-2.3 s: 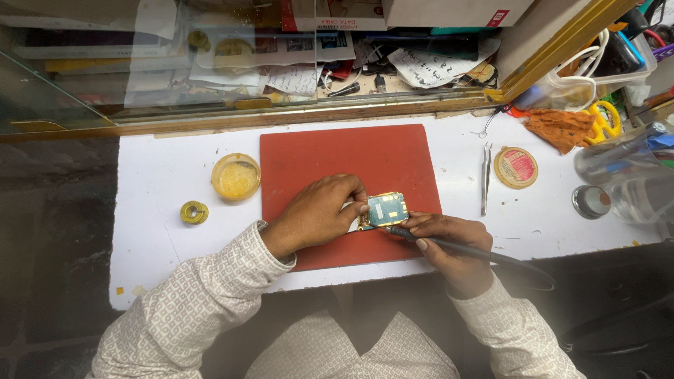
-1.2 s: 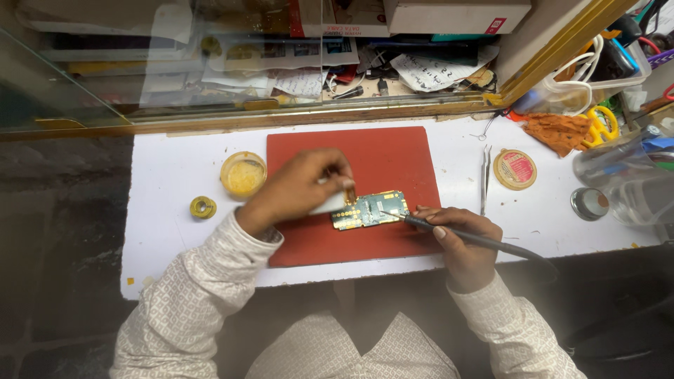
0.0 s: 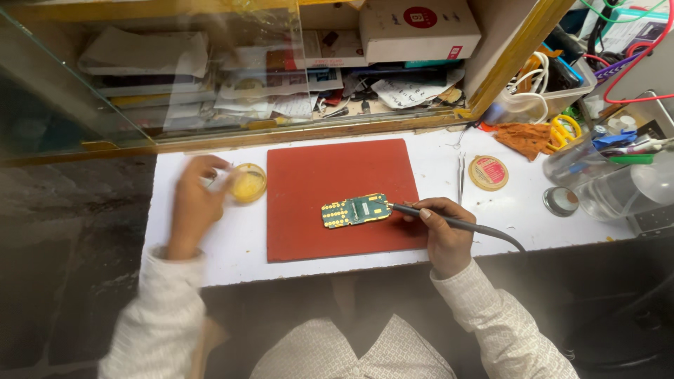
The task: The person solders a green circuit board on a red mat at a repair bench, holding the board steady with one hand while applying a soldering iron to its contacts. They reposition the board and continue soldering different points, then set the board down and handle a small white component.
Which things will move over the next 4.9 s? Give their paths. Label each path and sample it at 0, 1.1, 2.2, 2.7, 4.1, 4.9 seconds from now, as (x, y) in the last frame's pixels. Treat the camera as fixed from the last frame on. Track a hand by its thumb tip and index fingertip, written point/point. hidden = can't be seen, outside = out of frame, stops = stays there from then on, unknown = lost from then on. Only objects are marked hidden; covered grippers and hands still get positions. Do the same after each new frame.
black soldering iron: (432, 217) (410, 242) (393, 250) stops
small white display panel with flex cable: (219, 182) (198, 184) stops
left hand: (236, 177)/(229, 166) (356, 232)/(344, 198) (356, 235)/(348, 203) stops
right hand: (423, 212)/(417, 205) (399, 239)/(397, 225) (386, 244)/(386, 228) stops

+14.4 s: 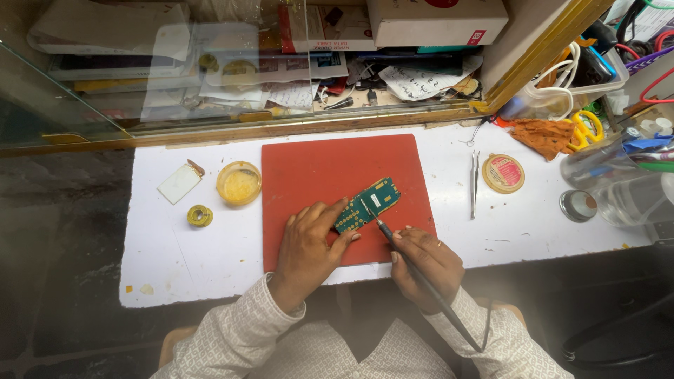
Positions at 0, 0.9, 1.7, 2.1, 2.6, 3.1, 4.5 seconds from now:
black soldering iron: (409, 261) (409, 261) (409, 261) (410, 262) (410, 262) (411, 263) (451, 219)
right hand: (397, 249)/(397, 236) (397, 249)/(397, 236) (398, 248)/(397, 236) (398, 249)/(398, 237) (400, 250)/(398, 238) (400, 251)/(399, 239) (440, 206)/(440, 194)

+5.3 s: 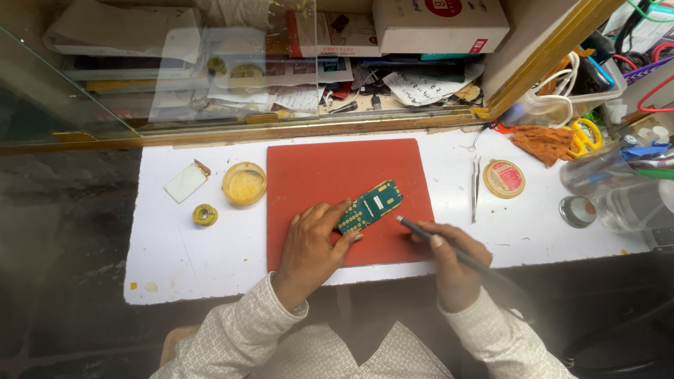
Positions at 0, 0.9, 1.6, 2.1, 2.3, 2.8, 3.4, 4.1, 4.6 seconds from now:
black soldering iron: (439, 242) (419, 260) (416, 263) stops
right hand: (434, 237)/(425, 226) (416, 251)/(411, 238) (408, 252)/(405, 240) (407, 252)/(404, 241) (407, 253)/(405, 242) (409, 253)/(405, 241) (404, 257)/(402, 246) stops

